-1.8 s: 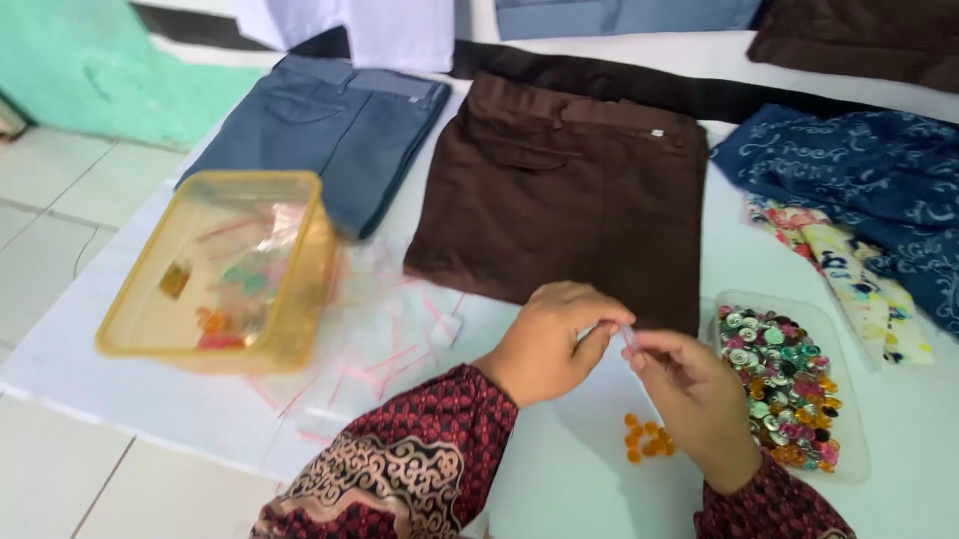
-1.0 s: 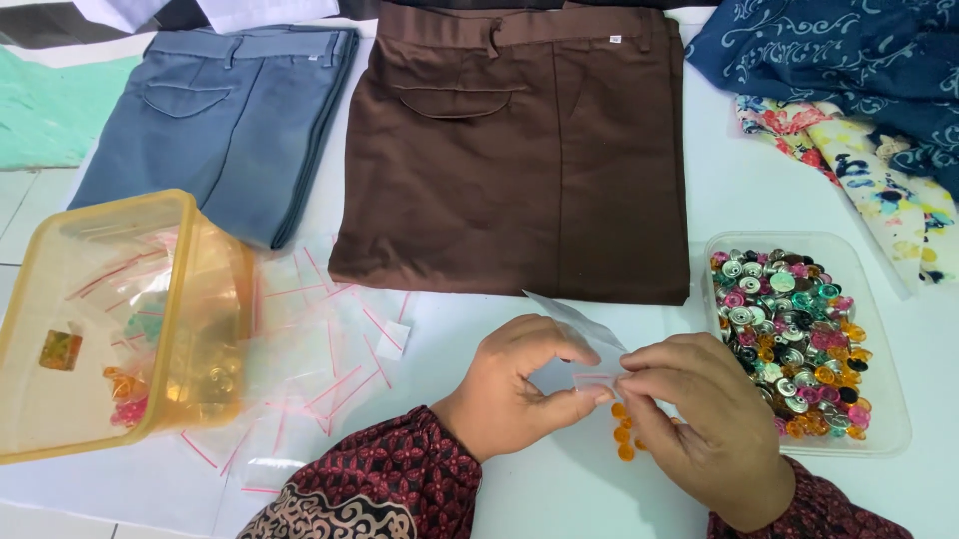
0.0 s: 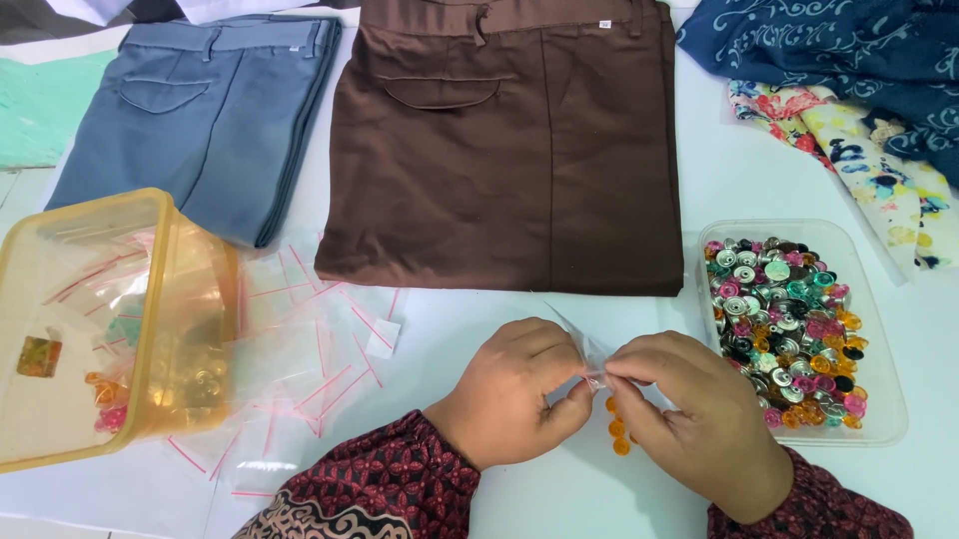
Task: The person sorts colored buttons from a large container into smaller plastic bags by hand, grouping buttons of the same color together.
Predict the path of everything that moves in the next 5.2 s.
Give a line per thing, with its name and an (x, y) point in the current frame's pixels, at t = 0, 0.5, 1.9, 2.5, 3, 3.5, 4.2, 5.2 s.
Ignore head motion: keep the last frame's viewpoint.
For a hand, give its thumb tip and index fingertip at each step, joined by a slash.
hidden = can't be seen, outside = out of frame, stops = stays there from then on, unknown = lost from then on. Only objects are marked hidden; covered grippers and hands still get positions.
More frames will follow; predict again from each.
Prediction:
small clear zip bag: (584, 356) (605, 390) (576, 360) (585, 381) (575, 361) (585, 378) (560, 339) (560, 335)
left hand: (587, 380)/(587, 383) (626, 390)/(622, 340) (594, 382)/(595, 310) (607, 407)/(616, 332) (597, 381)/(597, 317) (603, 396)/(610, 328) (586, 371)/(581, 292) (590, 373)/(579, 291)
right hand: (612, 376)/(609, 367) (609, 384)/(611, 386) (643, 398)/(609, 387) (630, 391)/(614, 376) (640, 454)/(626, 456) (633, 423)/(622, 409) (647, 417)/(645, 410) (668, 386)/(647, 374)

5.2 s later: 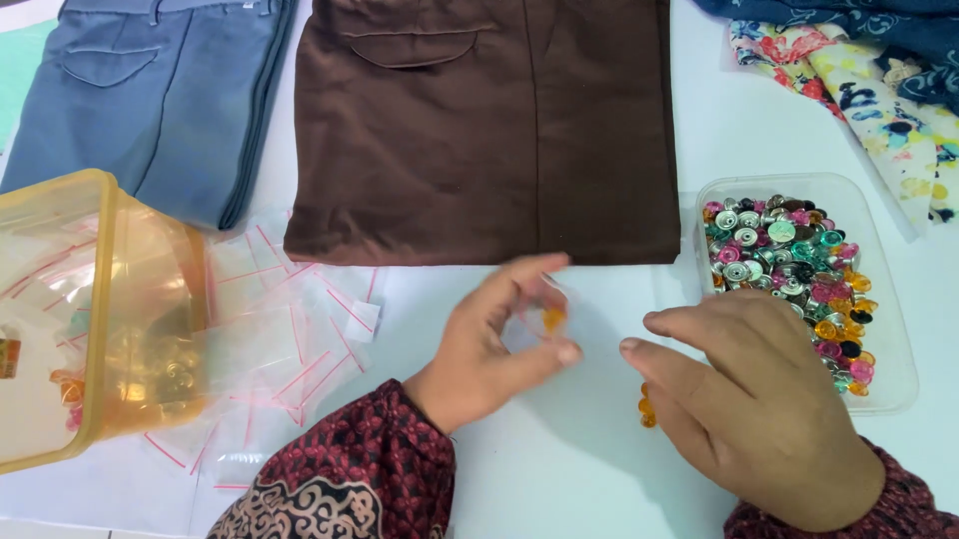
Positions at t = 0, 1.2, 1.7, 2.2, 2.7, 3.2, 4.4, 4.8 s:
small clear zip bag: (542, 311) (537, 306) (583, 371) (570, 345) (571, 347) (590, 373) (583, 364) (595, 377)
left hand: (575, 350)/(562, 263) (566, 340)/(556, 261) (614, 405)/(619, 328) (604, 386)/(598, 294) (605, 389)/(600, 297) (620, 422)/(628, 333) (614, 409)/(619, 321) (622, 430)/(633, 339)
right hand: (658, 362)/(635, 351) (655, 403)/(658, 423) (628, 408)/(618, 404) (690, 398)/(693, 418) (686, 379)/(675, 401) (638, 385)/(630, 384) (698, 357)/(677, 364) (675, 381)/(674, 350)

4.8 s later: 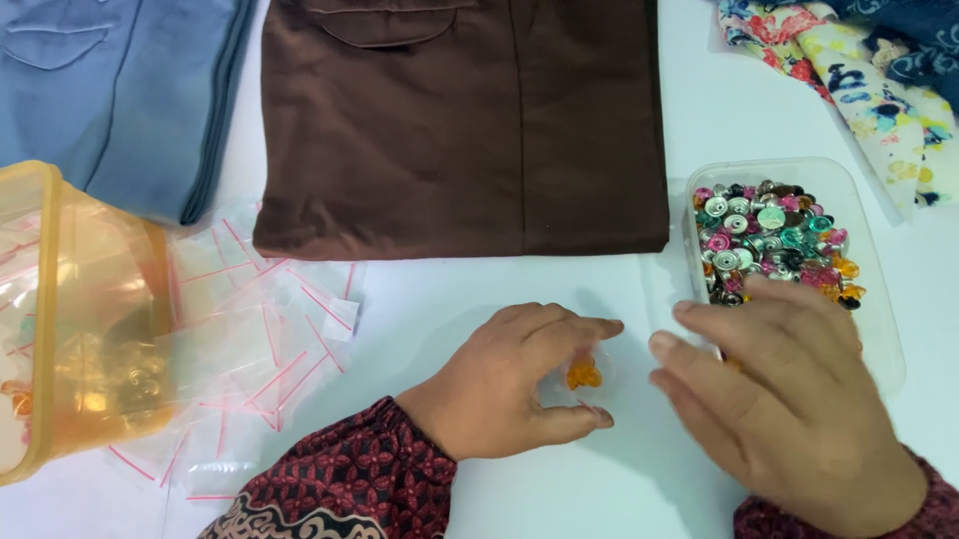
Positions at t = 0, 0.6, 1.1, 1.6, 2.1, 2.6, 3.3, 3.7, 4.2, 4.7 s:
small clear zip bag: (581, 371) (568, 354) (525, 309) (550, 332) (548, 333) (551, 321) (242, 261) (263, 263) (365, 307) (536, 251)
left hand: (609, 424)/(619, 331) (595, 400)/(601, 305) (558, 347)/(544, 256) (575, 374)/(577, 284) (570, 380)/(572, 284) (565, 356)/(562, 290) (240, 289)/(162, 248) (255, 288)/(186, 251) (420, 317)/(371, 255) (531, 294)/(503, 239)
right hand: (662, 374)/(663, 344) (708, 409)/(696, 395) (634, 350)/(637, 367) (584, 336)/(589, 323) (587, 335)/(573, 343) (596, 342)/(573, 311) (317, 294)/(299, 286) (296, 274)/(298, 274) (385, 293)/(372, 254) (552, 288)/(549, 278)

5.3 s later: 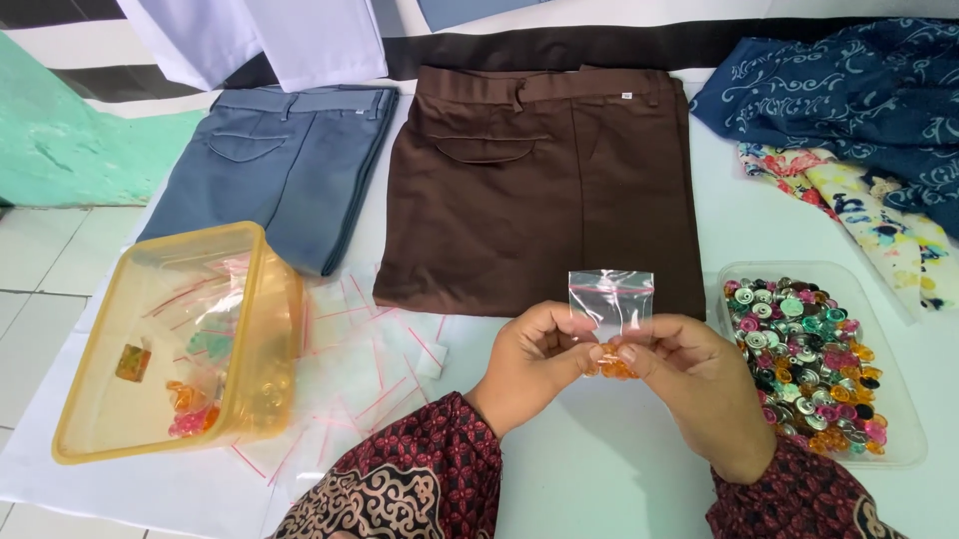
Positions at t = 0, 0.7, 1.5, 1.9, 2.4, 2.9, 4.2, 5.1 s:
small clear zip bag: (610, 319) (627, 341) (621, 349) (625, 354) (628, 356) (630, 366) (628, 375) (615, 336)
left hand: (601, 356)/(587, 334) (613, 368)/(608, 352) (604, 355)/(610, 347) (610, 361)/(611, 346) (603, 354)/(611, 345) (606, 358)/(617, 350) (614, 365)/(625, 346) (599, 353)/(600, 337)
right hand: (626, 352)/(625, 334) (629, 365)/(631, 361) (632, 366)/(628, 341) (639, 362)/(633, 354) (644, 356)/(636, 347) (641, 362)/(637, 349) (659, 348)/(650, 349) (633, 360)/(623, 357)

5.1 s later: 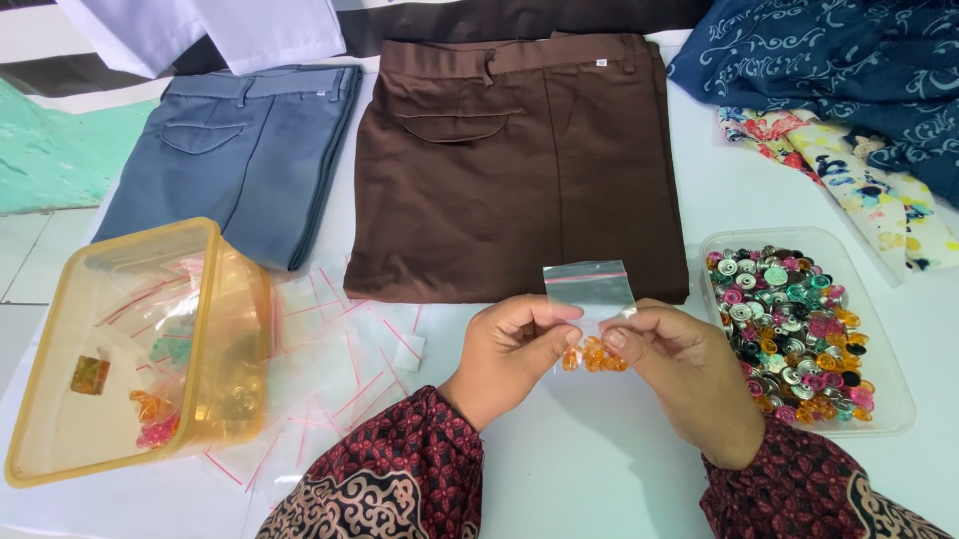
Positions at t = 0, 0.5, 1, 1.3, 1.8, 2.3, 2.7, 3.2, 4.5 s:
small clear zip bag: (592, 316) (617, 349) (627, 357) (631, 367) (621, 345) (601, 350) (596, 350) (601, 340) (593, 300)
left hand: (575, 335)/(576, 318) (596, 364)/(605, 310) (591, 372)/(613, 311) (598, 380)/(615, 309) (590, 360)/(596, 301) (598, 353)/(596, 355) (595, 346)/(592, 350) (601, 347)/(608, 335) (589, 348)/(588, 316)
right hand: (611, 339)/(601, 336) (601, 356)/(599, 356) (604, 364)/(604, 321) (622, 341)/(626, 332) (641, 319)/(633, 329) (616, 347)/(618, 315) (618, 338)/(613, 341) (615, 339)/(615, 342) (624, 329)/(617, 292)

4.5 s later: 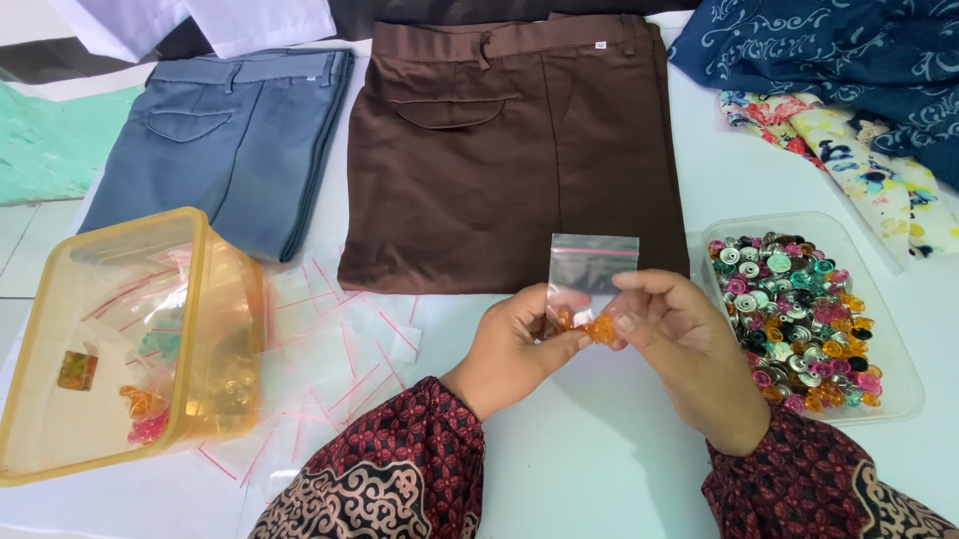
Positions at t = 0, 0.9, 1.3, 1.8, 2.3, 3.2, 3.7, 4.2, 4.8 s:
small clear zip bag: (590, 290) (589, 291) (612, 292) (614, 304) (175, 319) hidden hidden hidden hidden
left hand: (586, 339)/(585, 307) (581, 330)/(581, 285) (575, 299)/(591, 285) (562, 318)/(585, 310) (103, 364)/(56, 316) (97, 426)/(82, 406) (668, 384)/(683, 370) (729, 346)/(734, 325) (734, 358)/(716, 353)
right hand: (621, 320)/(615, 283) (607, 337)/(617, 285) (645, 318)/(641, 276) (637, 274)/(650, 279) (246, 312)/(233, 290) (356, 481)/(335, 481) (773, 304)/(752, 289) (830, 321)/(791, 302) (806, 331)/(754, 312)

